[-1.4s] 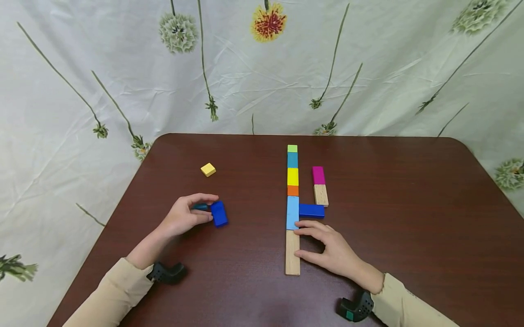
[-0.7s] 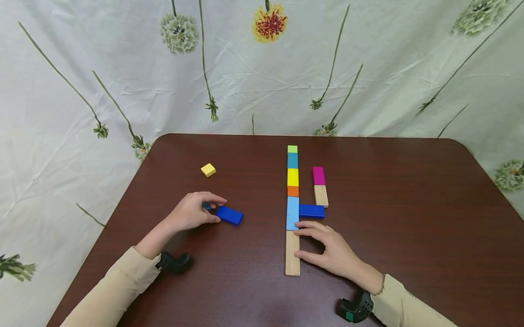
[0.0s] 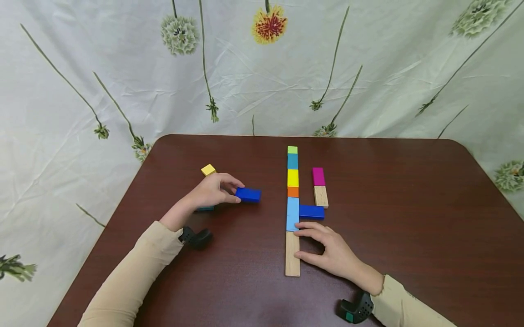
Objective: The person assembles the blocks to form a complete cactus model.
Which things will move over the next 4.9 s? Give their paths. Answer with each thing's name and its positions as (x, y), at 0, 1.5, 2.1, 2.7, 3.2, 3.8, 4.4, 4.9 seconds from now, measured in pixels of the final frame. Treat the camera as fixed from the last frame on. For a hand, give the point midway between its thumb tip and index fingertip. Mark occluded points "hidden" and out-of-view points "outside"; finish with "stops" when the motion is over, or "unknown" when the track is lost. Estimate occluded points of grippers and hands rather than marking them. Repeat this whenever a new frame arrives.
dark blue rectangular block: (248, 195) (276, 182) stops
teal rectangular block: (204, 209) (204, 209) (204, 209) (204, 209) (201, 204) (201, 206) (215, 190) (246, 173)
left hand: (232, 194) (260, 180) (256, 179) (217, 182) (196, 198) (192, 204) (206, 189) (235, 172)

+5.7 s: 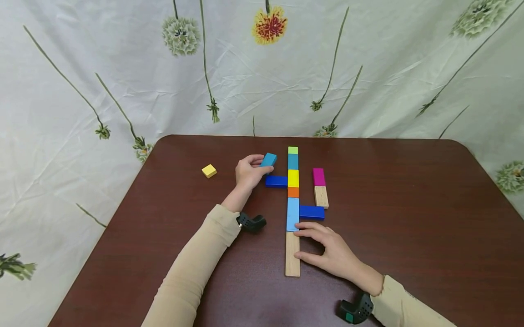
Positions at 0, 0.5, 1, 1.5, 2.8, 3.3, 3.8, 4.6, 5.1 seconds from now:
left hand: (258, 162) (259, 162) (260, 164) (260, 164) (256, 163) (233, 147) (193, 148) (196, 173) (198, 170)

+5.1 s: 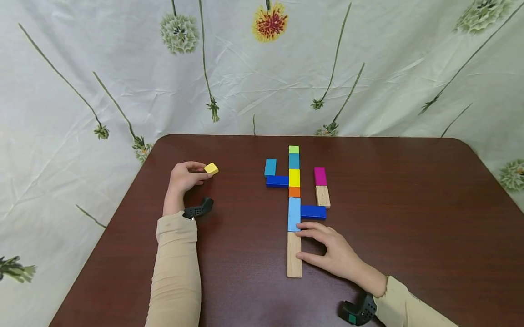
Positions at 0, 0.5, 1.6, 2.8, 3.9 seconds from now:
small yellow square block: (211, 169) (231, 160) (267, 152) (267, 153) (271, 154)
left hand: (198, 170) (219, 161) (254, 150) stops

